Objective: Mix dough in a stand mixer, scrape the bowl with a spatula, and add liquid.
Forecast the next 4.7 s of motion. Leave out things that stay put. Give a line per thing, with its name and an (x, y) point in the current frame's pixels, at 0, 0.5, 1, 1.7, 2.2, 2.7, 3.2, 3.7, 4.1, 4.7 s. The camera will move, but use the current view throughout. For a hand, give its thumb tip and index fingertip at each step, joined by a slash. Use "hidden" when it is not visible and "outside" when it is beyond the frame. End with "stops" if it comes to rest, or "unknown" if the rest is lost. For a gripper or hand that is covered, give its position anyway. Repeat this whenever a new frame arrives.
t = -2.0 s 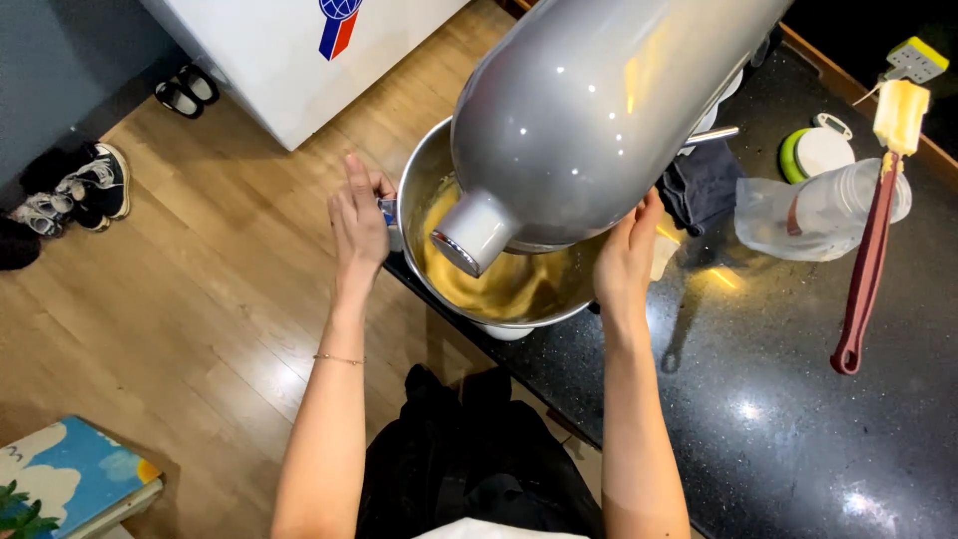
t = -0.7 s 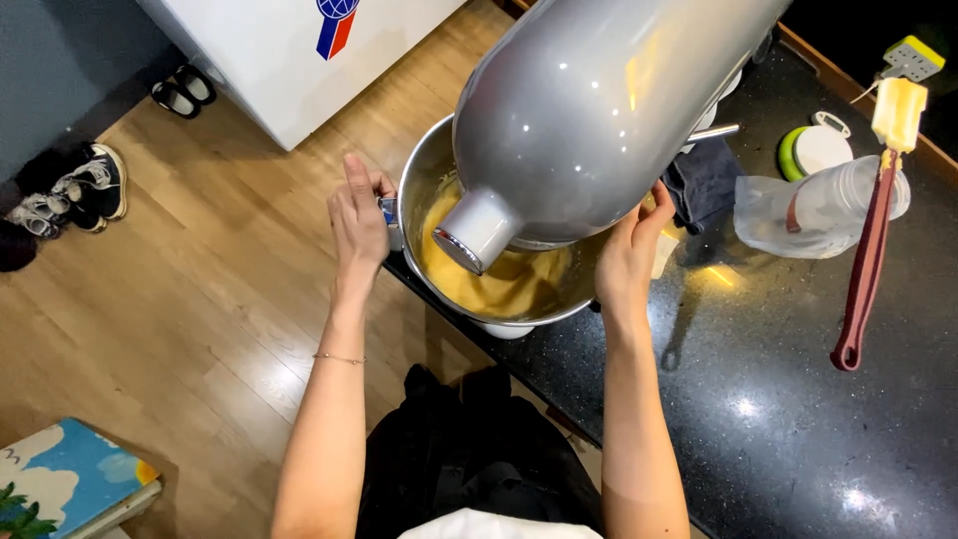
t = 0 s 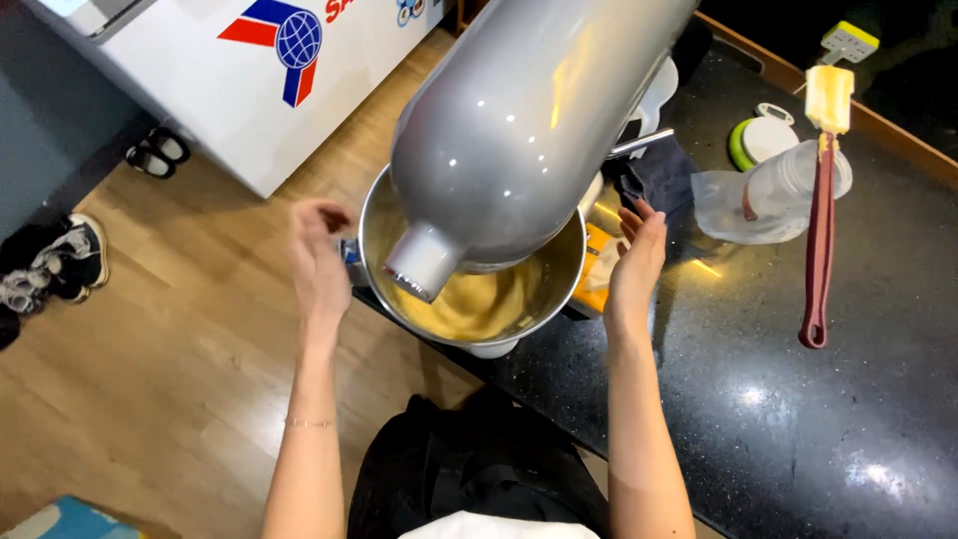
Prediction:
spatula with dark red handle and white blade: (820, 208) (820, 208) (820, 208) (820, 208) (820, 208) (820, 208) (820, 208) (820, 208) (835, 182) (754, 383)
silver stand mixer tilt head: (527, 120) (527, 120) (527, 120) (527, 120) (527, 120) (527, 120) (528, 127) (498, 140) (531, 65) (657, 66)
left hand: (301, 212)/(339, 221) (301, 348)/(430, 318) (295, 321)/(426, 323) (280, 328)/(428, 322) (259, 346)/(418, 328) (273, 345)/(426, 334) (271, 371)/(420, 344) (430, 331)/(414, 336) (522, 167)/(494, 192) (303, 59)/(353, 32)
right hand: (657, 218)/(639, 201) (588, 172)/(569, 181) (569, 180)/(573, 176) (557, 185)/(571, 169) (554, 182)/(572, 162) (559, 197)/(564, 189) (676, 159)/(638, 139) (714, 231)/(707, 245) (825, 223)/(802, 232) (827, 422)/(828, 416)

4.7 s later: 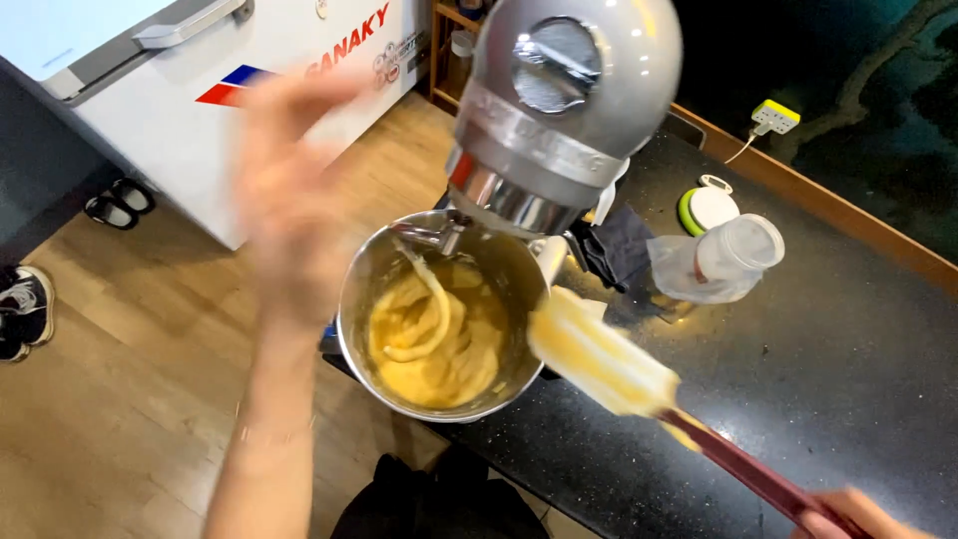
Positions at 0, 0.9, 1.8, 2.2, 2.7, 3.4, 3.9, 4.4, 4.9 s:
spatula with dark red handle and white blade: (718, 446) (586, 286) (595, 358) (541, 421) (429, 396) (417, 399) (589, 337) (632, 366) (669, 395)
left hand: (307, 175)/(352, 141) (293, 290)/(331, 329) (297, 290)/(334, 318) (311, 283)/(340, 316) (319, 284)/(343, 314) (318, 287)/(346, 321) (311, 299)/(341, 332) (302, 299)/(332, 332) (304, 297)/(333, 330)
right hand: (787, 486)/(787, 479) (552, 297)/(525, 270) (631, 382)/(635, 366) (537, 406)/(545, 441) (434, 411)/(410, 417) (434, 377)/(401, 374) (557, 343)/(539, 352) (654, 366)/(613, 374) (716, 449)/(703, 421)

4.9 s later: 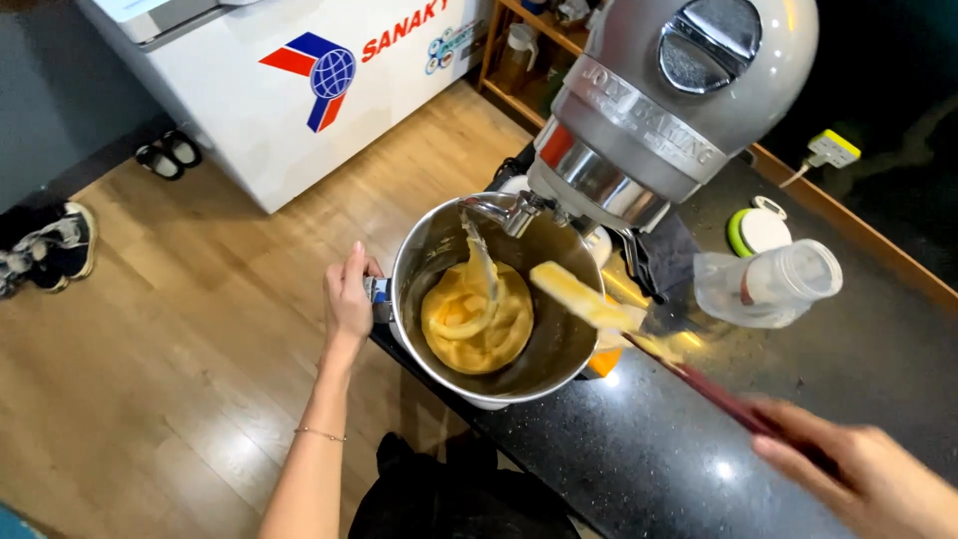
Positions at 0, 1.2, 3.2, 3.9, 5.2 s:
spatula with dark red handle and white blade: (711, 392) (637, 501) (828, 296) stops
silver stand mixer tilt head: (674, 90) (674, 90) (510, 203) (574, 194) (574, 194)
white plastic measuring cup: hidden (668, 175) (668, 175) (668, 175) (823, 220)
left hand: (354, 246)/(375, 285) (344, 244)/(366, 277) (381, 342)/(359, 372) (404, 383)/(460, 364) (393, 390)/(473, 371)
right hand: (757, 453)/(742, 424) outside/(706, 480) (653, 178)/(626, 206) (581, 242)/(578, 246) (869, 272)/(836, 297)

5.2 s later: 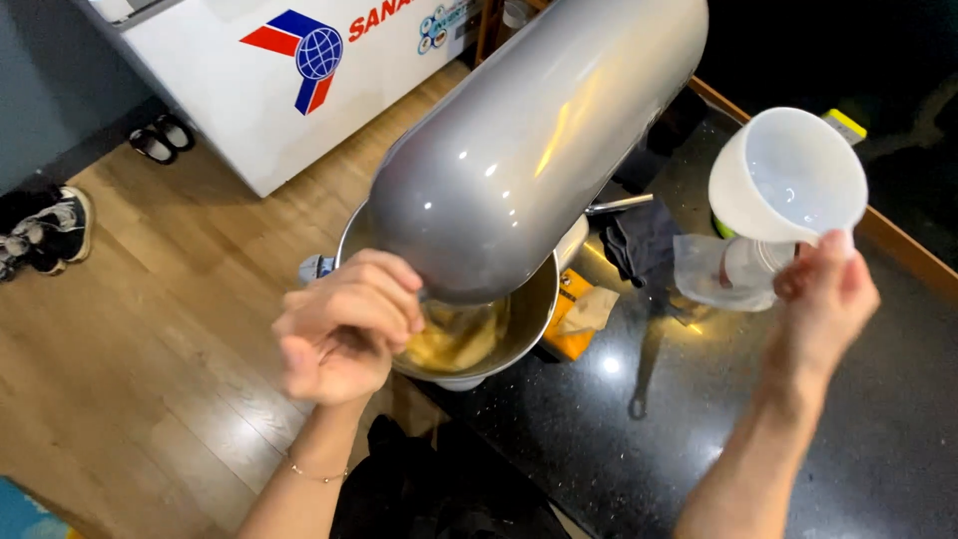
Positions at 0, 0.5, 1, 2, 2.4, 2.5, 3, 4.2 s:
white plastic measuring cup: (789, 180) (696, 332) (653, 360) (623, 321) (609, 316) (607, 317) (598, 313) (711, 229)
left hand: (276, 348)/(390, 336) (241, 337)/(389, 345) (303, 219)/(338, 245) (306, 228)/(335, 248) (306, 229)/(334, 248) (307, 230)/(335, 249) (309, 231)/(335, 250) (298, 241)/(326, 257)
right hand: (839, 233)/(806, 262) (790, 407)/(754, 407) (731, 424)/(720, 439) (691, 371)/(692, 385) (676, 363)/(680, 374) (674, 361)/(679, 375) (661, 355)/(676, 371) (738, 274)/(718, 290)

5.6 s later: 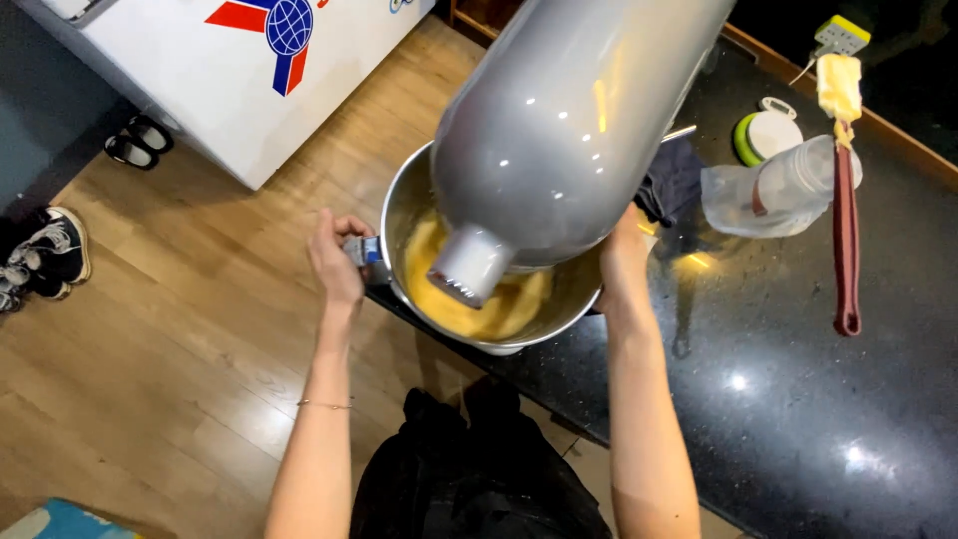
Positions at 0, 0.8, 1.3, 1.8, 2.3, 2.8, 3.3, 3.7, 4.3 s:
left hand: (320, 212)/(368, 242) (310, 216)/(363, 244) (313, 219)/(361, 242) (308, 221)/(355, 237) stops
right hand: (624, 195)/(596, 185) (577, 294)/(600, 252) (583, 297)/(604, 253) (582, 298)/(607, 247) (572, 293)/(597, 255) stops

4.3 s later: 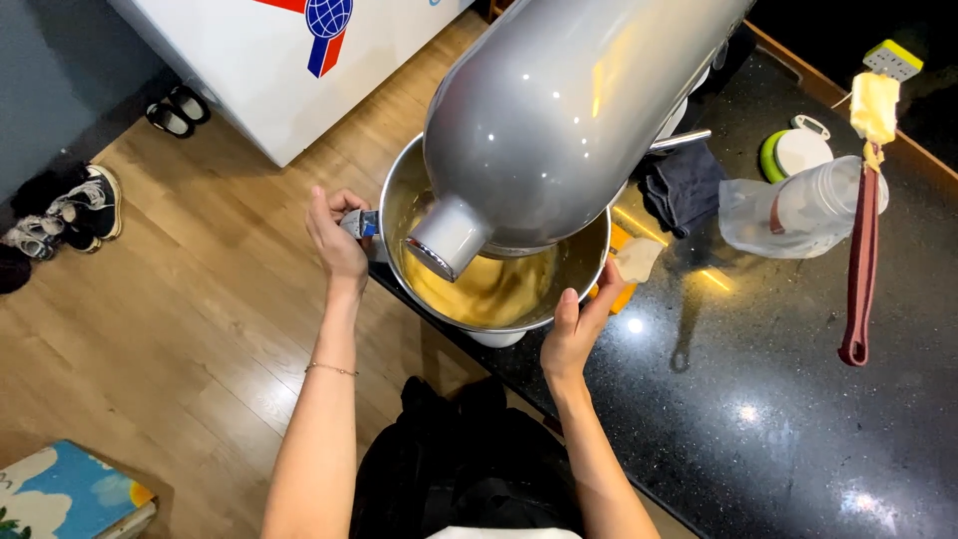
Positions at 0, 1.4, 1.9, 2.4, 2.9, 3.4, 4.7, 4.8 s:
left hand: (312, 188)/(361, 222) (320, 184)/(366, 215) (319, 182)/(365, 212) (321, 179)/(365, 212) (322, 180)/(366, 214) (322, 181)/(369, 214) (302, 195)/(341, 176) (307, 220)/(381, 208)
right hand: (568, 290)/(603, 255) (620, 172)/(622, 163) (605, 177)/(590, 179) (611, 179)/(596, 180) (611, 181)/(599, 182) (610, 181)/(596, 179) (631, 172)/(613, 183) (626, 171)/(611, 172)

